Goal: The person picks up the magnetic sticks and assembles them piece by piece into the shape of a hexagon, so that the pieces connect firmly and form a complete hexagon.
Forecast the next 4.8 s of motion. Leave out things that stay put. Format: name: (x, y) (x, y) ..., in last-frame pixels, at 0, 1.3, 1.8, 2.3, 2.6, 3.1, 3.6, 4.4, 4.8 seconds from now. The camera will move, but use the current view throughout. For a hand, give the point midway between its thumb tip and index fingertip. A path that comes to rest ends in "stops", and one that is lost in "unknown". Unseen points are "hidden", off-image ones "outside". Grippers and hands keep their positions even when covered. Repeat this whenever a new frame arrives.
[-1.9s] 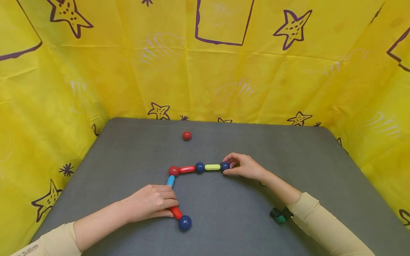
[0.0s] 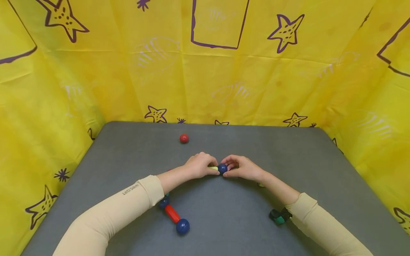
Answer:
magnetic stick-and-ball assembly: (215, 169) (215, 166) (215, 167) (220, 166) (172, 214) stops
red magnetic stick: hidden (243, 168) (235, 167) (232, 167) (232, 166) (233, 169) (230, 174) stops
red magnetic ball: (184, 139) (184, 139) (184, 139) (184, 139) (184, 139) (184, 139) (184, 139) (196, 137) (240, 158)
left hand: (217, 173) (216, 172) (217, 172) (225, 169) (230, 171) (229, 173) (226, 177) stops
right hand: (220, 171) (243, 170) (234, 169) (231, 168) (231, 168) (217, 143) (192, 137) (194, 139) (238, 160)

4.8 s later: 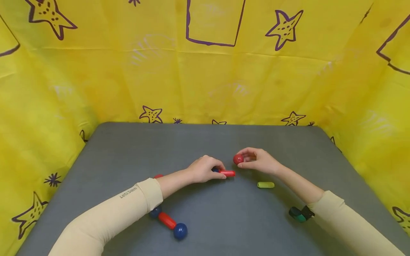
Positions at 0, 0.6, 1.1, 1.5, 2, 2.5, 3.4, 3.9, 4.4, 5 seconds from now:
red magnetic ball: (238, 159) (240, 174) (240, 174) (240, 174) (239, 173) (238, 173) (238, 176) (237, 177) (236, 178) (233, 178)
yellow-green magnetic stick: (266, 185) hidden hidden hidden (265, 185) (257, 181) (250, 181) (251, 185) (249, 187) (247, 187)
left hand: (224, 178) (223, 178) (228, 176) (235, 178) (234, 176) (233, 176) (232, 178) (232, 179) (231, 179) (228, 178)
right hand: (236, 161) (237, 177) (237, 176) (237, 176) (257, 184) (254, 185) (244, 182) (240, 181) (238, 183) (236, 182)

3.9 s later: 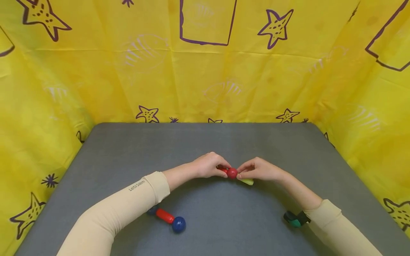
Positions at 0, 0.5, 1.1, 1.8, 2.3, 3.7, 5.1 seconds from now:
magnetic stick-and-ball assembly: (165, 216) (165, 216) (165, 215) (165, 175) (164, 176) (166, 178) (170, 180)
red magnetic stick: (224, 170) (222, 171) (220, 170) (215, 173) (215, 173) (214, 174) (213, 181)
red magnetic ball: (232, 174) (231, 174) (229, 174) (229, 176) (227, 177) hidden (223, 196)
yellow-green magnetic stick: (246, 181) (244, 183) (242, 183) (240, 186) (237, 188) (221, 195) (210, 202)
left hand: (228, 175) (226, 176) (224, 174) (174, 230) (179, 228) (186, 224) (192, 209)
right hand: (236, 177) (234, 180) (232, 179) (231, 181) (229, 181) (220, 196) (209, 203)

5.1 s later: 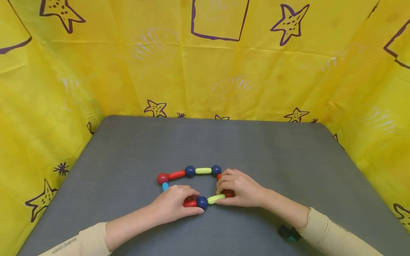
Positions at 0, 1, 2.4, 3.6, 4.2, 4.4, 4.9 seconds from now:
magnetic stick-and-ball assembly: (177, 175) (187, 167) (193, 159) stops
red magnetic stick: (219, 177) (223, 175) (225, 168) (226, 164) stops
red magnetic ball: (229, 193) (231, 191) hidden (234, 169) stops
yellow-green magnetic stick: (216, 198) (219, 195) (225, 195) (230, 185) stops
left hand: (198, 204) (184, 173) (190, 164) stops
right hand: (215, 199) (222, 182) (218, 204) (227, 169) stops

